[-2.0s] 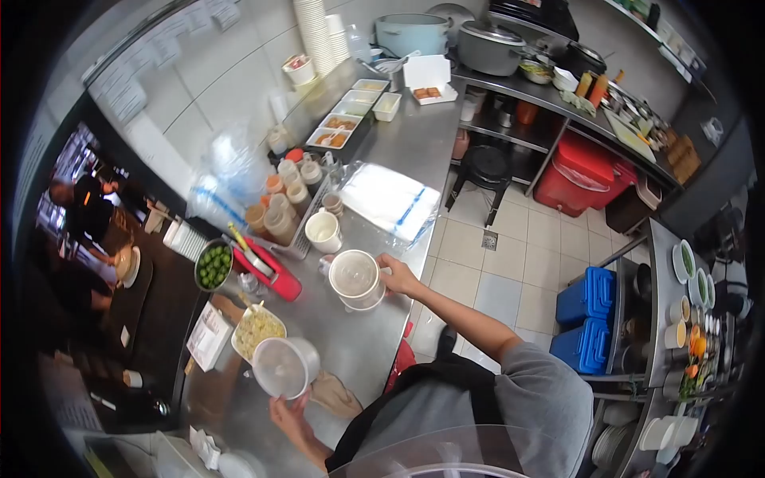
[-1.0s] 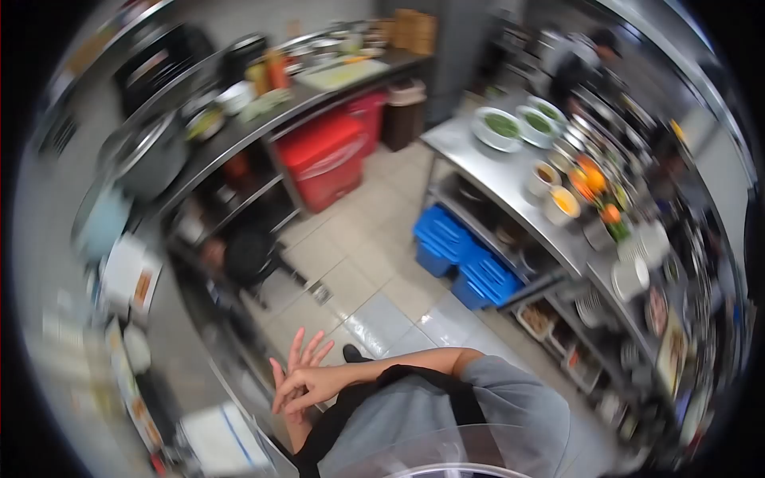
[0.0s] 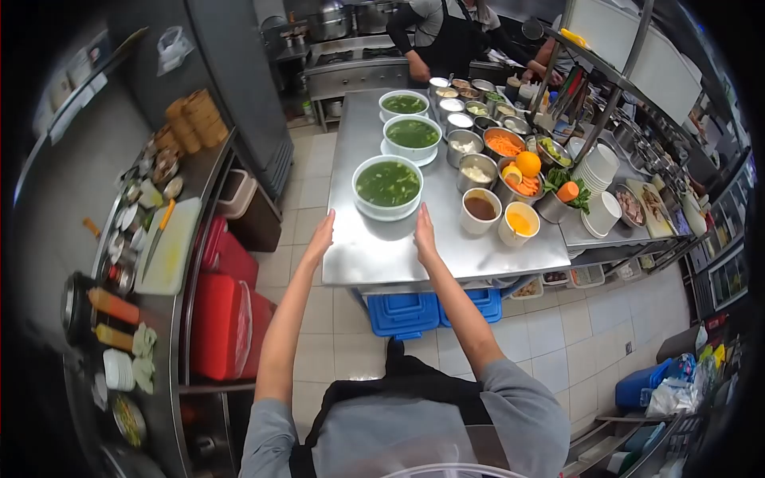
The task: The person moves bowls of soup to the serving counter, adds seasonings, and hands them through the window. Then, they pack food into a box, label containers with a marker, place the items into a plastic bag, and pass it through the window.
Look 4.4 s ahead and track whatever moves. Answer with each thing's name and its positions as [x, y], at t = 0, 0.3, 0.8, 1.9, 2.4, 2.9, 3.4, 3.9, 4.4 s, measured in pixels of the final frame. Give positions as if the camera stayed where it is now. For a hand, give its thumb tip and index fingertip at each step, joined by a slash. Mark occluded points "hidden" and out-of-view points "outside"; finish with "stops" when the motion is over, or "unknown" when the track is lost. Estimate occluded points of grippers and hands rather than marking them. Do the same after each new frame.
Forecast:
white bowl of green soup with saucer: [387, 188] [387, 186] [387, 187] [556, 383] [623, 454] outside outside stops
left hand: [332, 210]/[334, 216] [347, 169]/[350, 187] [356, 169]/[362, 183] [556, 341]/[545, 353] [641, 425]/[627, 429] [654, 469]/[643, 470] outside outside outside
right hand: [420, 210]/[419, 203] [422, 186]/[421, 184] [424, 183]/[422, 185] [579, 419]/[578, 406] outside/[622, 477] unknown

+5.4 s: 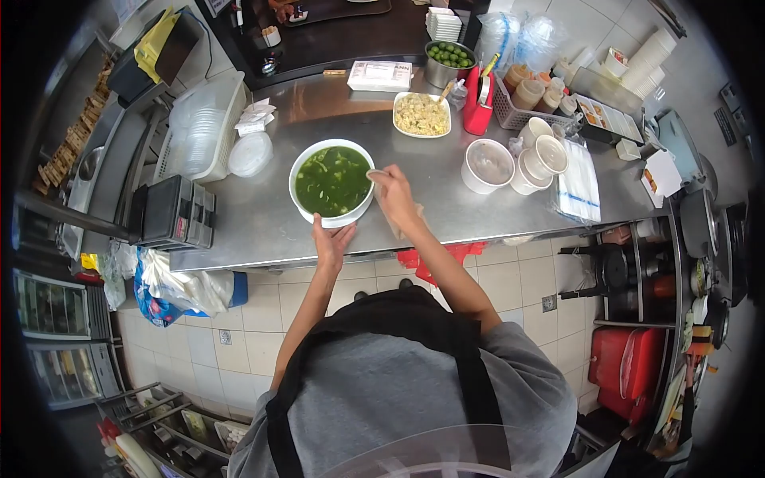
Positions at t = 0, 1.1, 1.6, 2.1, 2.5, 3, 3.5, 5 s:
white bowl of green soup with saucer: [332, 182] [319, 185] [319, 186] [326, 175] [333, 163] [328, 142] [310, 126] hidden
brown paper napkin: [393, 210] [370, 151] [359, 151] [391, 172] [421, 173] [377, 165] [364, 132] hidden
left hand: [315, 214]/[333, 214] [277, 172]/[288, 181] [279, 169]/[289, 179] [282, 179]/[299, 191] [305, 189]/[323, 193] [316, 169]/[330, 175] [285, 147]/[303, 154] [629, 341]/[628, 335]
right hand: [383, 182]/[370, 176] [342, 128]/[333, 125] [332, 145]/[328, 146] [414, 137]/[404, 134] [436, 141]/[427, 136] [367, 145]/[365, 138] [338, 99]/[332, 96] [609, 416]/[608, 406]

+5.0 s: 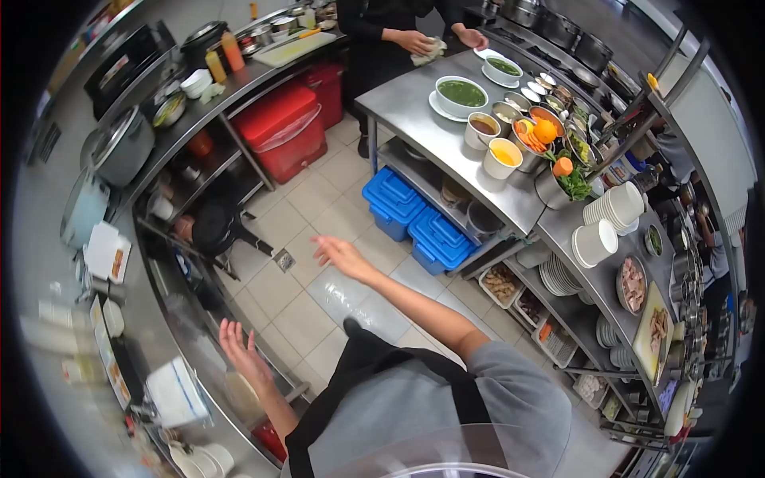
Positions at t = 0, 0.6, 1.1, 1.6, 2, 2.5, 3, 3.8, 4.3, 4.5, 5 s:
white bowl of green soup with saucer: [459, 97] [459, 97] [461, 97] [459, 99] [442, 104] [420, 123] [423, 259] outside outside stops
left hand: [228, 334]/[225, 321] [377, 74]/[388, 86] [449, 65]/[451, 77] [452, 71]/[455, 82] [437, 73]/[439, 85] [420, 88]/[421, 104] [450, 211]/[446, 228] outside outside outside [436, 476]/[433, 470]
right hand: [321, 240]/[312, 239] [451, 109]/[459, 117] [474, 111]/[477, 121] [474, 116]/[475, 117] [458, 119]/[458, 120] [427, 145]/[427, 141] [396, 299]/[409, 295] outside outside outside outside

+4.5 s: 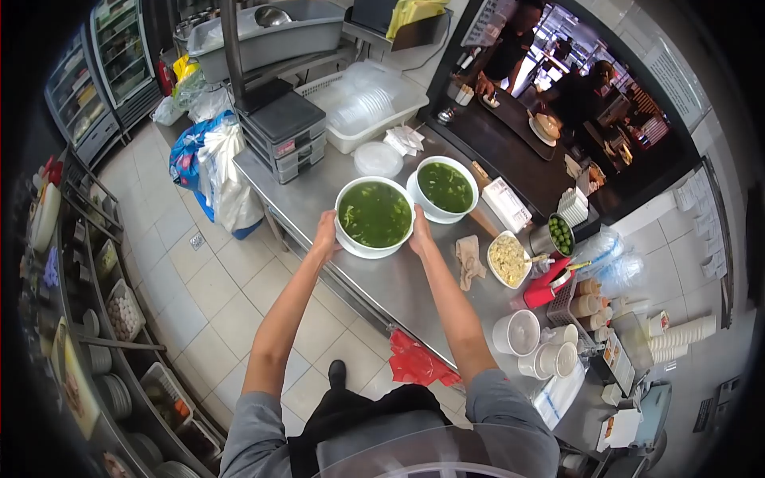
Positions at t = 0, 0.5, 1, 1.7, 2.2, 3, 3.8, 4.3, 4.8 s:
white bowl of green soup with saucer: hidden hidden hidden hidden hidden hidden outside outside [405, 410]
left hand: [333, 210]/[336, 211] [308, 389]/[310, 388] outside unknown
right hand: [418, 203]/[403, 203] [339, 414]/[339, 406] outside unknown

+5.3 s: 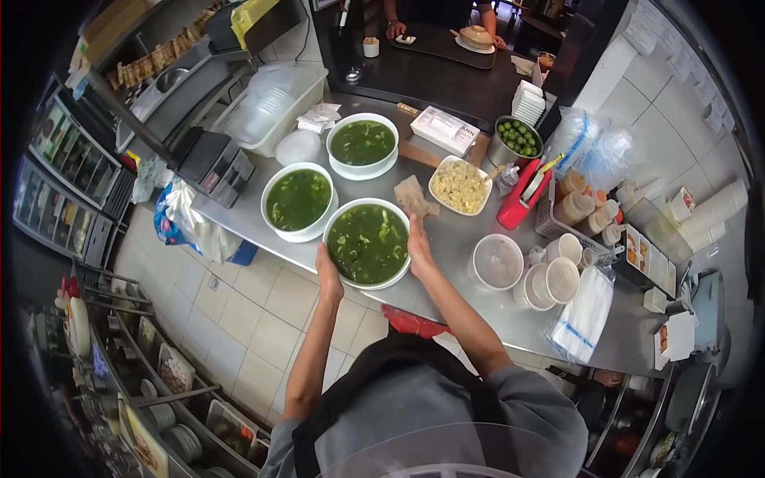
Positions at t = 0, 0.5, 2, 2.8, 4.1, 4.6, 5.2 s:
squeeze bottle of brown seasoning: [599, 219] [599, 219] [401, 140] [334, 174] [414, 243] [421, 236] [607, 216]
left hand: [321, 244]/[334, 238] [317, 236]/[328, 236] [285, 316]/[292, 316] [293, 336]/[297, 335] [306, 194]/[316, 195] [405, 192]/[398, 205] [355, 218]/[359, 216]
right hand: [416, 215]/[404, 211] [469, 198]/[487, 187] [392, 151]/[388, 131] [333, 190]/[331, 171] [406, 266]/[406, 243] [401, 245]/[415, 218] [595, 216]/[619, 205]

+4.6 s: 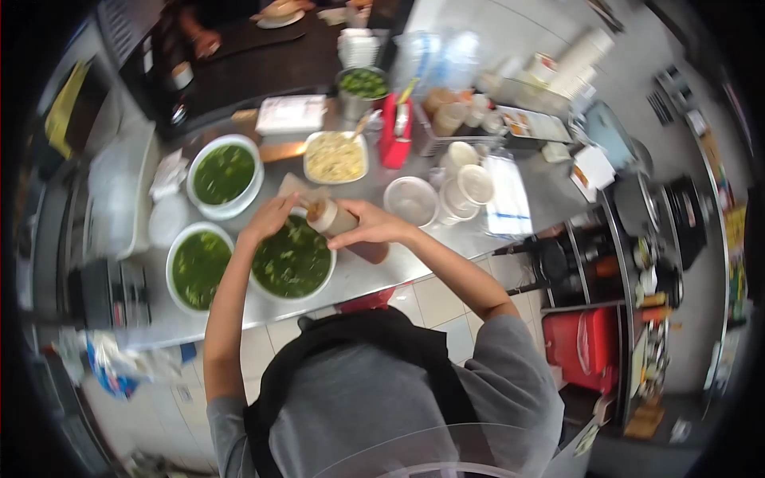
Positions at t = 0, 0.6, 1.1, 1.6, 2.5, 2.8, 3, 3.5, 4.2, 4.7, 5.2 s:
white bowl of green soup with saucer: [292, 256] [292, 256] [292, 256] [288, 258] [290, 178] [264, 92] [257, 68] [267, 67] stops
squeeze bottle of brown seasoning: [344, 228] [488, 113] [479, 110] [474, 119] stops
left hand: [297, 196]/[295, 211] [275, 253]/[275, 248] [261, 299]/[276, 302] [239, 282]/[260, 273] [230, 188]/[269, 199] [208, 90]/[237, 103] [210, 64]/[229, 79] [235, 65]/[249, 76] [180, 121]/[185, 135] [188, 172]/[207, 173] [188, 169]/[208, 170]
right hand: [335, 249]/[325, 214] [475, 118]/[494, 98] [468, 127]/[484, 112] [330, 212]/[325, 211] [332, 123]/[322, 131] [308, 50]/[297, 63] [296, 34]/[289, 43] [297, 43]/[288, 51] [271, 58]/[265, 65] [262, 152]/[260, 155] [259, 149]/[259, 151]

